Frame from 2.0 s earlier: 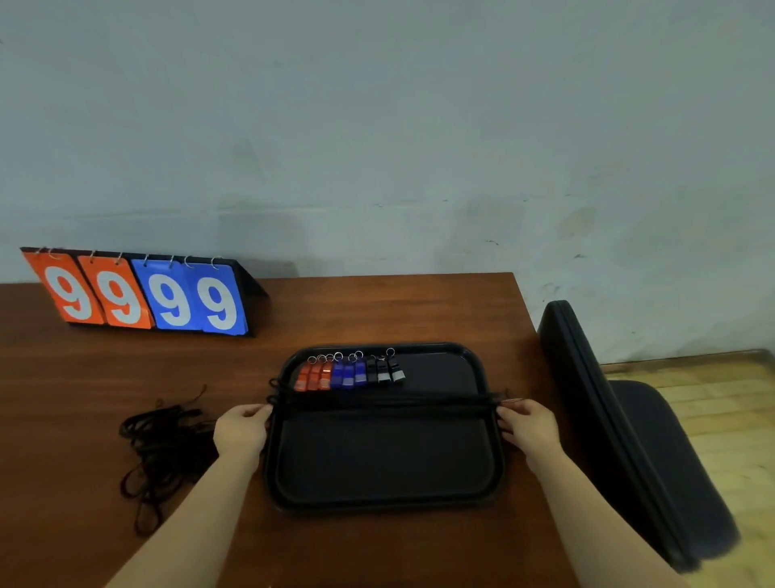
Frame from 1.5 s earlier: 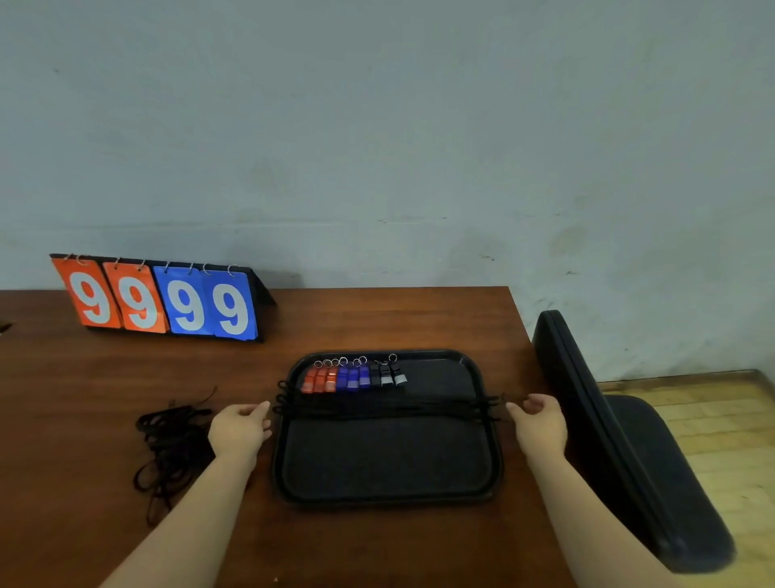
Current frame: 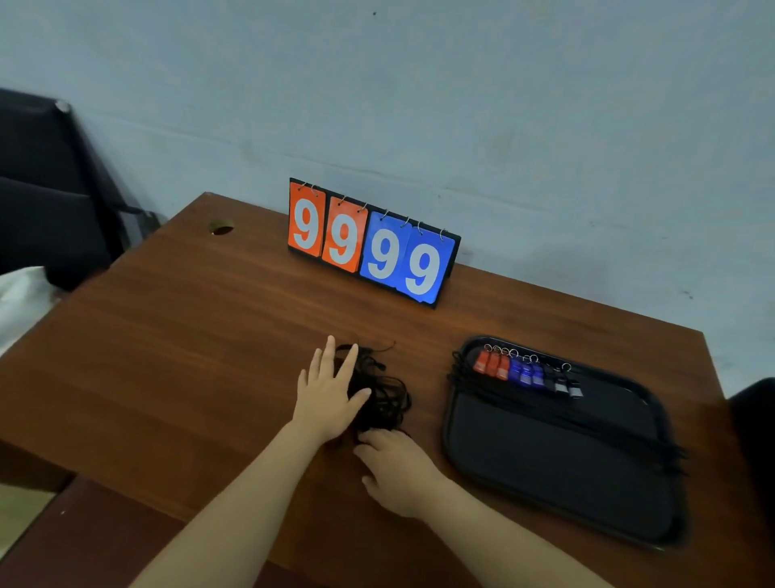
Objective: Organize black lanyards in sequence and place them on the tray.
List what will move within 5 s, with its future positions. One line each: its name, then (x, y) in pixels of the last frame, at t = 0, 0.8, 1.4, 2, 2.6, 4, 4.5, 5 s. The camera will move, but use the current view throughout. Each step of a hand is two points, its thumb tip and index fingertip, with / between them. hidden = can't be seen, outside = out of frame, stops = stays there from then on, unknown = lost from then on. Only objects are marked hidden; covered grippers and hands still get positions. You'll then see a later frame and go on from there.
black lanyard: hidden (361, 378) (419, 274) (485, 316) (672, 329) (566, 453) (558, 433) (556, 423)
left hand: (366, 385)/(352, 344) (350, 408)/(350, 378) (336, 414)/(339, 366) (447, 383)/(407, 324) (345, 373)/(318, 347) (450, 409)/(452, 414) (452, 391)/(447, 396) (452, 381)/(440, 385)
right hand: (363, 467)/(353, 435) (376, 359)/(372, 360) (511, 214)/(512, 206) (537, 260)/(542, 254) (758, 253)/(769, 238) (701, 502)/(703, 496) (686, 481)/(686, 479) (684, 469)/(685, 466)

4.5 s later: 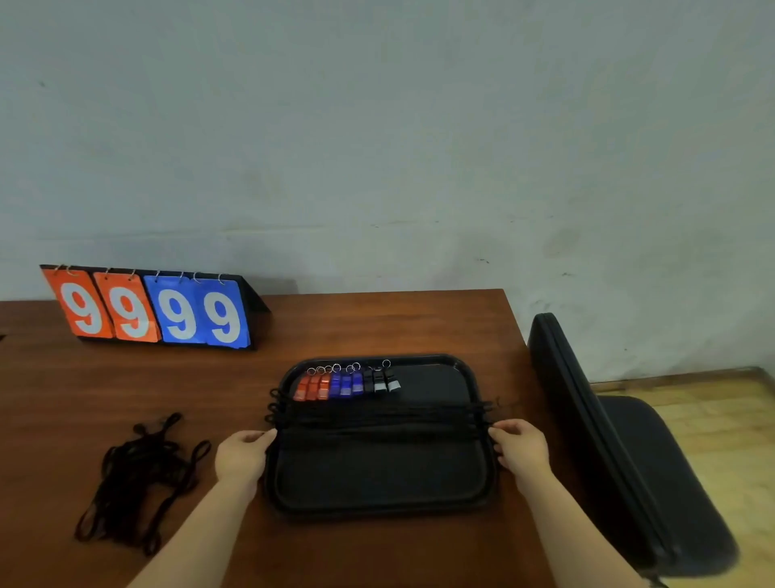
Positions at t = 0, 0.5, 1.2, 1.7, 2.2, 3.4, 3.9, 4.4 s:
black lanyard: hidden hidden hidden hidden hidden (100, 422) (102, 419) (133, 385)
left hand: (273, 431)/(268, 439) (275, 420)/(266, 428) (231, 457)/(234, 458) (147, 535)/(132, 533) (108, 477)/(111, 469) (84, 363)/(83, 357) (87, 340)/(108, 349) (52, 409)/(81, 421)
right hand: (492, 431)/(493, 429) (491, 420)/(494, 417) (448, 421)/(453, 412) (298, 447)/(297, 439) (171, 487)/(161, 457) (162, 438)/(165, 424) (118, 337)/(119, 341) (189, 242)/(177, 249)

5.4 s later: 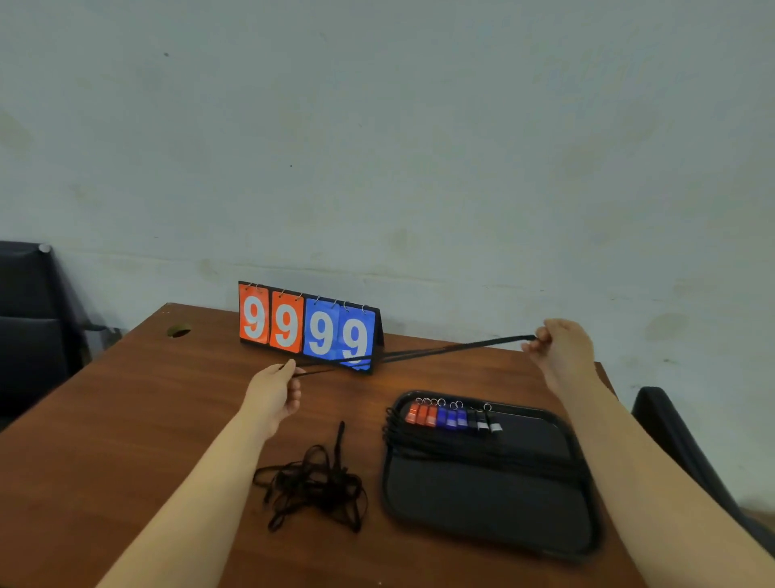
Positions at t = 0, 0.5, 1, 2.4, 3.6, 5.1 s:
black lanyard: (414, 354) (481, 431) (486, 472) hidden hidden hidden
left hand: (294, 363)/(306, 371) (369, 414)/(368, 415) (380, 451)/(376, 452) (319, 475)/(317, 473) (281, 446)/(282, 451) (242, 382)/(249, 383)
right hand: (548, 329)/(541, 320) (625, 449)/(615, 443) (629, 499)/(628, 500) (545, 451)/(538, 451) (324, 512)/(316, 500) (347, 355)/(339, 350)

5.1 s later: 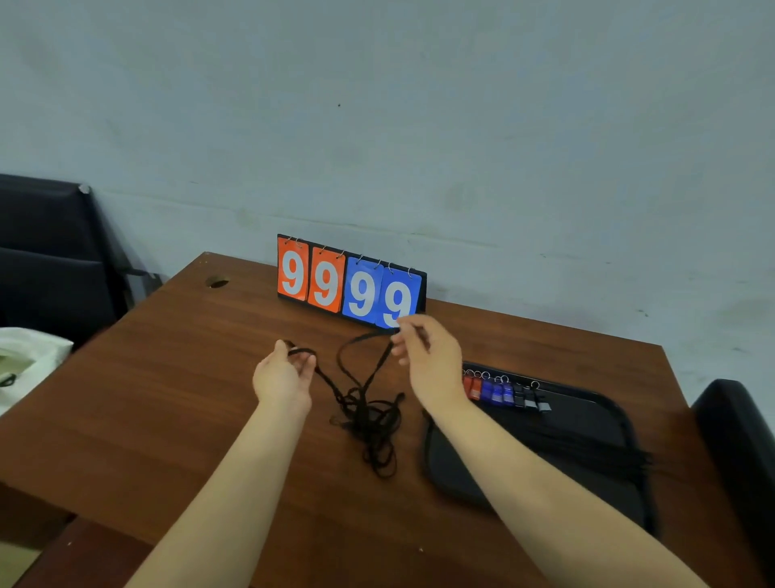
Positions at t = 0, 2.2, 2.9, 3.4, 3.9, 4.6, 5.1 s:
black lanyard: (366, 382) (495, 387) (515, 351) (548, 358) (524, 385) (528, 469) (530, 458)
left hand: (289, 343)/(294, 344) (326, 411)/(294, 411) (337, 428)/(336, 421) (477, 371)/(496, 388) (424, 360)/(434, 363) (427, 433)/(422, 429) (418, 427)/(417, 428)
right hand: (403, 324)/(394, 319) (607, 312)/(605, 302) (649, 297)/(650, 285) (579, 295)/(577, 286) (642, 395)/(635, 392) (642, 496)/(635, 491) (663, 495)/(659, 489)

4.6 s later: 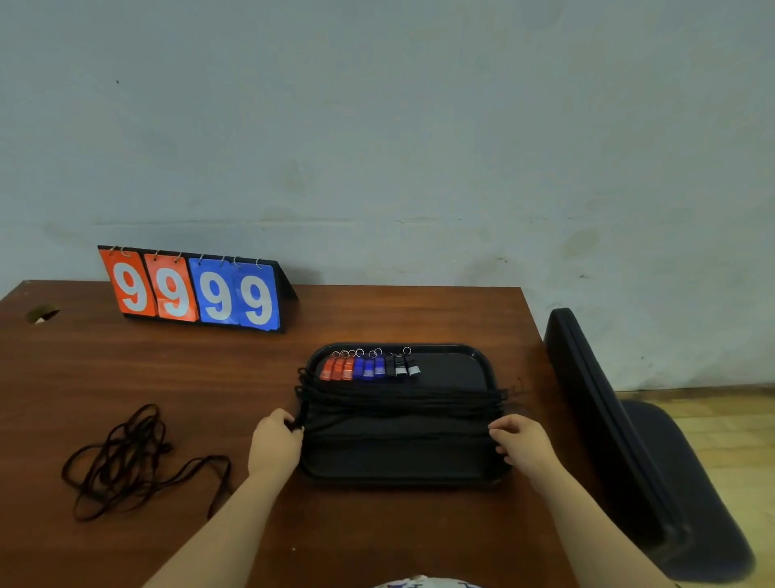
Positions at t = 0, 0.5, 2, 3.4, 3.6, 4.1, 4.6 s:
black lanyard: (397, 435) (400, 424) (399, 413) hidden hidden hidden hidden
black lanyard: hidden hidden hidden (110, 464) (110, 464) (118, 422) (198, 415)
black lanyard: hidden hidden hidden (170, 484) (162, 480) (177, 455) (182, 464)
left hand: (298, 427)/(293, 424) (289, 423)/(288, 425) (277, 409)/(271, 412) (193, 482)/(205, 488) (207, 463)/(220, 476) (129, 396)/(157, 383) (166, 376)/(202, 359)
right hand: (495, 432)/(489, 429) (513, 425)/(510, 421) (519, 402)/(528, 394) (197, 519)/(199, 511) (203, 502)/(192, 508) (245, 496)/(242, 494) (157, 396)/(153, 376)

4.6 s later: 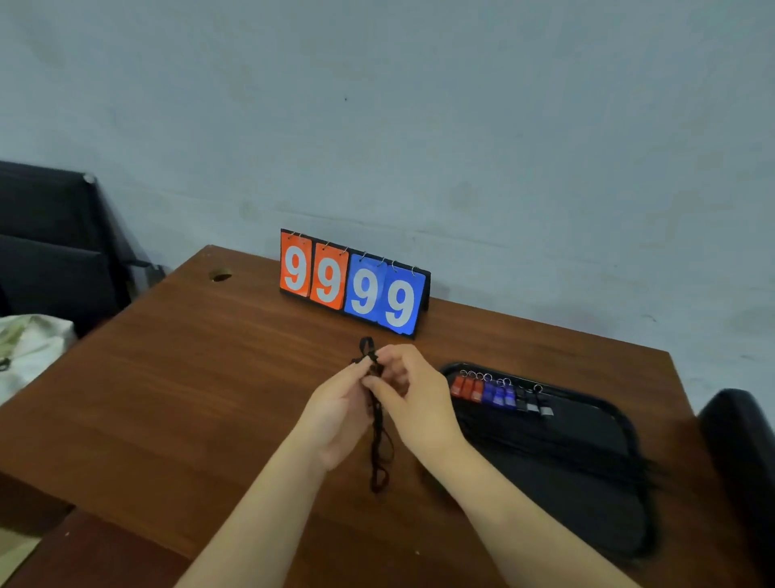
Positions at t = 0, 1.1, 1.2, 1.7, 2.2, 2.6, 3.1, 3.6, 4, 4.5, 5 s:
black lanyard: (375, 400) (390, 327) (396, 329) (416, 335) (423, 388) (388, 423) (377, 437) (396, 405) (517, 412) (481, 461) (514, 435)
black lanyard: (378, 443) (265, 375) (261, 384) (261, 388) (267, 400) (262, 403) (290, 400) (282, 404) (281, 411) (275, 420) (275, 420)
left hand: (372, 359)/(395, 351) (252, 355)/(261, 350) (246, 370)/(255, 364) (235, 386)/(250, 381) (259, 401)/(262, 412) (327, 418)/(330, 398) (341, 417)/(361, 418) (227, 381)/(236, 376) (230, 409)/(210, 410) (501, 490)/(482, 382) (423, 396)/(433, 411)
right hand: (368, 375)/(372, 358) (565, 267)/(562, 258) (588, 259)/(587, 248) (636, 266)/(638, 257) (572, 328)/(561, 316) (437, 454)/(440, 458) (371, 460)/(376, 399) (453, 396)/(448, 405) (523, 371)/(512, 379) (461, 418)/(456, 426) (692, 428)/(685, 421)

